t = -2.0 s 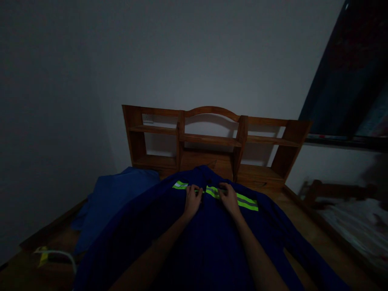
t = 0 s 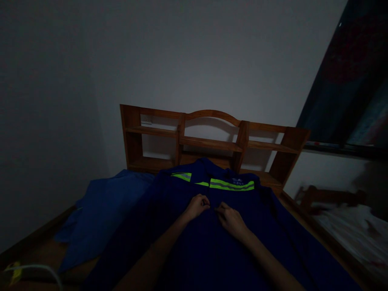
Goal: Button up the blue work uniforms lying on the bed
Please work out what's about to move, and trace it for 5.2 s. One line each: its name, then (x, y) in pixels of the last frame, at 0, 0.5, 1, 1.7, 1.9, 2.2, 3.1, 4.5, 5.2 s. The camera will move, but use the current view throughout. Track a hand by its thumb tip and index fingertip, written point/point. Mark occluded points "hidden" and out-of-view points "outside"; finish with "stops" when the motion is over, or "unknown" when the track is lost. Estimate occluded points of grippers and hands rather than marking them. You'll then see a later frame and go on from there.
right hand: (221, 213)/(214, 211) (215, 205)/(212, 205) (214, 206)/(215, 204) (214, 210)/(214, 208) (213, 210)/(213, 208) (213, 211)/(213, 209) (215, 204)/(215, 206) (217, 204)/(216, 207) (214, 206)/(213, 199)

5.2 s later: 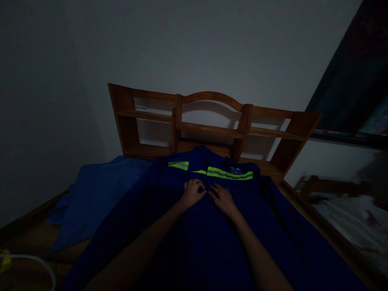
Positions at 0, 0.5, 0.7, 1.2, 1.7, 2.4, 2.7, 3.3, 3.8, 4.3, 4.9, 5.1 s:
left hand: (206, 191)/(205, 190) (206, 189)/(207, 183) (205, 187)/(205, 183) (207, 188)/(209, 189) (209, 188)/(209, 189) (209, 188)/(210, 188) (209, 187)/(210, 188) (208, 186)/(209, 187) (202, 185)/(204, 186) (203, 186)/(206, 179) (207, 195)/(207, 194) (208, 224)/(207, 213)
right hand: (210, 193)/(210, 186) (210, 194)/(209, 186) (212, 192)/(210, 185) (218, 192)/(213, 192) (218, 195)/(211, 187) (215, 194)/(211, 185) (215, 194)/(211, 185) (216, 193)/(212, 185) (215, 193)/(211, 186) (213, 190)/(209, 183) (218, 199)/(211, 194) (222, 228)/(213, 222)

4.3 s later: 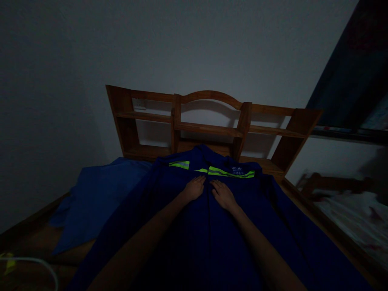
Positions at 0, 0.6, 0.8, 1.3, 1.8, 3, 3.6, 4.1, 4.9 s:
dark blue work jacket with reflective stripes: (208, 212) (207, 209) (207, 209) (207, 214) (211, 205) (209, 208) stops
left hand: (204, 186)/(207, 179) (208, 195)/(208, 194) (209, 224)/(208, 214) (209, 216)/(207, 214) (213, 204)/(210, 200) (211, 204)/(208, 203) (212, 204)/(208, 200) (213, 208)/(209, 199) (213, 208)/(210, 201)
right hand: (214, 190)/(210, 183) (219, 199)/(212, 195) (224, 229)/(214, 222) (220, 227)/(212, 221) (216, 202)/(214, 201) (212, 208)/(213, 206) (214, 203)/(213, 204) stops

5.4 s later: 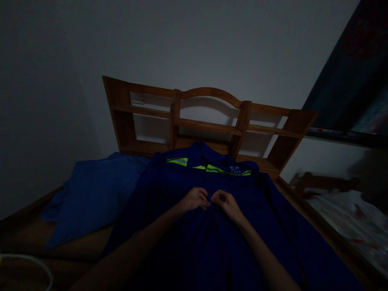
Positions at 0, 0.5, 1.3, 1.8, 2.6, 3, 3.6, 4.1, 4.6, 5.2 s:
dark blue work jacket with reflective stripes: (209, 204) (210, 204) (209, 204) (210, 207) (210, 222) (211, 226) (213, 227) (205, 242) (206, 244) (207, 238)
left hand: (213, 205)/(209, 198) (212, 201)/(210, 196) (212, 201)/(209, 198) (211, 201)/(209, 199) (129, 217)/(135, 214) (148, 221)/(155, 209) (207, 267)/(209, 266) outside outside (178, 287)/(178, 277)
right hand: (214, 199)/(213, 199) (216, 196)/(214, 198) (215, 197)/(214, 198) (216, 194)/(215, 198) (289, 225)/(289, 227) (269, 236)/(266, 218) outside/(223, 270) outside outside outside

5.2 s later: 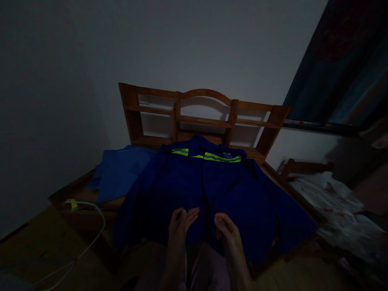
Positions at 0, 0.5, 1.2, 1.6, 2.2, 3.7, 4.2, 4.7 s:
left hand: (187, 211)/(187, 211) (200, 217)/(202, 219) (198, 219)/(201, 219) (200, 218)/(199, 218) (202, 221)/(199, 218) unknown
right hand: (217, 220)/(215, 219) (212, 220)/(209, 218) (207, 220)/(207, 221) (206, 222)/(205, 223) (208, 217)/(205, 222) (222, 231)/(216, 234) (224, 233)/(218, 235) (225, 239)/(221, 237)

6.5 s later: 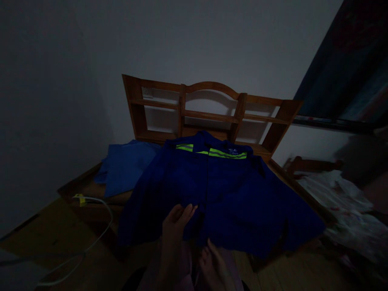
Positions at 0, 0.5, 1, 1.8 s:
left hand: (192, 208)/(184, 209) (213, 218)/(209, 235) (213, 220)/(203, 235) (211, 220)/(208, 231)
right hand: (212, 241)/(203, 248) (219, 217)/(217, 236) (227, 226)/(219, 231) (226, 239)/(220, 224)

